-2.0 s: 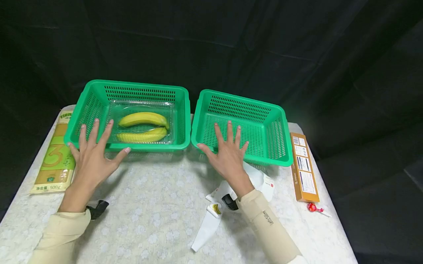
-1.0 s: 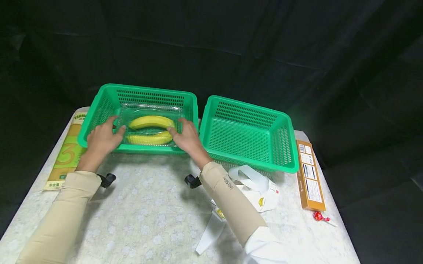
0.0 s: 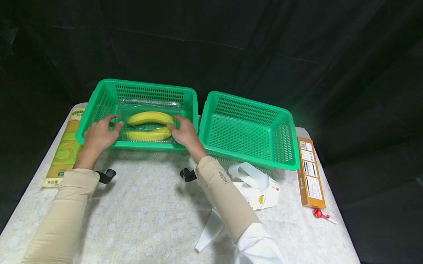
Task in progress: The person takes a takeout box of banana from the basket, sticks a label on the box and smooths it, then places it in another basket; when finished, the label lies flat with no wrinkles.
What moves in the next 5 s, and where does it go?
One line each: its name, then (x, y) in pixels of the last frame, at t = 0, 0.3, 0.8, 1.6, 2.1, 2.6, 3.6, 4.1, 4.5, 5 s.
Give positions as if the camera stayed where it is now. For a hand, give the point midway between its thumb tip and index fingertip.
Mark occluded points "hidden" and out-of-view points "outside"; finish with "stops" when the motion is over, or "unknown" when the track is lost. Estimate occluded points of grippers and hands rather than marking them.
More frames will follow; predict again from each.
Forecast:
left hand: (132, 118) (131, 118) (129, 115) (127, 116) (127, 116) (126, 116) (124, 115) stops

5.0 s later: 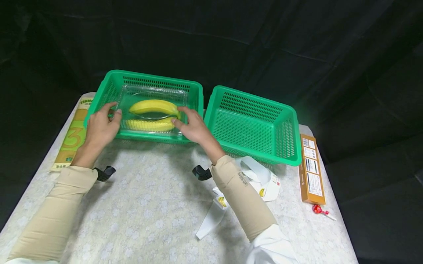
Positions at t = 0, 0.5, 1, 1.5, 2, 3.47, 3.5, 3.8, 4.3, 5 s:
clear plastic box of bananas: (153, 111) (152, 109) (153, 107) (153, 105) (155, 107) (153, 123) (153, 123) (152, 129) (152, 137) (154, 153)
left hand: (130, 106) (129, 105) (129, 104) (128, 102) (128, 103) (124, 120) (124, 120) (124, 128) (125, 140) (128, 159)
right hand: (184, 114) (185, 113) (185, 114) (186, 115) (187, 117) (188, 135) (188, 136) (188, 143) (191, 153) (194, 166)

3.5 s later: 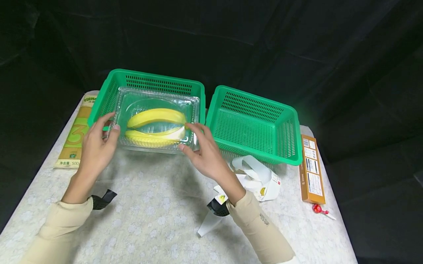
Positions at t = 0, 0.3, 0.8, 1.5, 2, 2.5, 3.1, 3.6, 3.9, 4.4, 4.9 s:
clear plastic box of bananas: (157, 122) (156, 127) (156, 136) (158, 151) (160, 164) (163, 174) (163, 173) (165, 169) (166, 165) (167, 163) (170, 163)
left hand: (129, 119) (128, 127) (129, 138) (132, 157) (136, 168) (140, 169) (141, 168) (143, 163) (145, 158) stops
right hand: (191, 134) (192, 142) (194, 152) (197, 164) (197, 178) (197, 182) (197, 182) (199, 177) (200, 172) (200, 171) (207, 169)

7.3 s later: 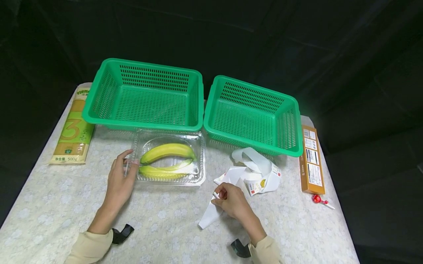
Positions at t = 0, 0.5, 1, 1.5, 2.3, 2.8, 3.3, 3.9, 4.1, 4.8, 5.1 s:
white banana label sticker: (217, 195) (218, 197) (228, 190) (232, 186) (242, 170) (212, 157) (183, 143) (177, 141) (176, 141) (174, 145) (173, 146)
right hand: (222, 195) (225, 196) (234, 189) (239, 186) (249, 171) (222, 159) (196, 144) (188, 142) (186, 142) (184, 146) (183, 147)

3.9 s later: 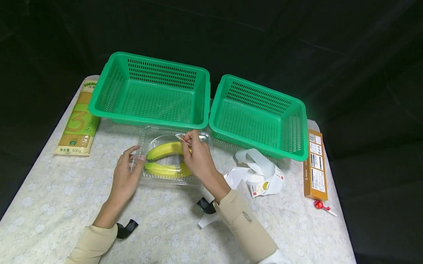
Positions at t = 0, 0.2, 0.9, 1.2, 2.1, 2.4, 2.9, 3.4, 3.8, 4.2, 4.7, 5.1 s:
white banana label sticker: (182, 139) (181, 139) (178, 143) (177, 144) (175, 145) (175, 145) (174, 147) (176, 147) stops
right hand: (193, 140) (191, 141) (189, 144) (187, 146) (182, 145) (182, 148) (181, 156) (178, 157) (177, 165) (176, 169) (175, 170) (177, 156)

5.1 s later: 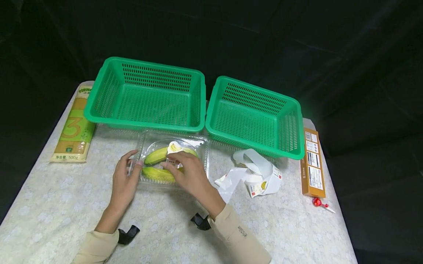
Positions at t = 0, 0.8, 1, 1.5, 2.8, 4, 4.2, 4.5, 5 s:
clear plastic box of bananas: (172, 160) (172, 160) (172, 160) (172, 161) (172, 163) (177, 170) (179, 169) (181, 168) (191, 161)
white banana label sticker: (174, 151) (174, 151) (174, 151) (175, 153) (175, 156) (179, 165) (181, 164) (183, 163) (193, 157)
left hand: (150, 154) (151, 155) (151, 155) (151, 154) (149, 154) (155, 166) (156, 167) (159, 170) (167, 165)
right hand: (174, 159) (176, 150) (186, 150) (207, 149) (213, 157) (218, 181) (219, 181) (222, 180) (233, 175)

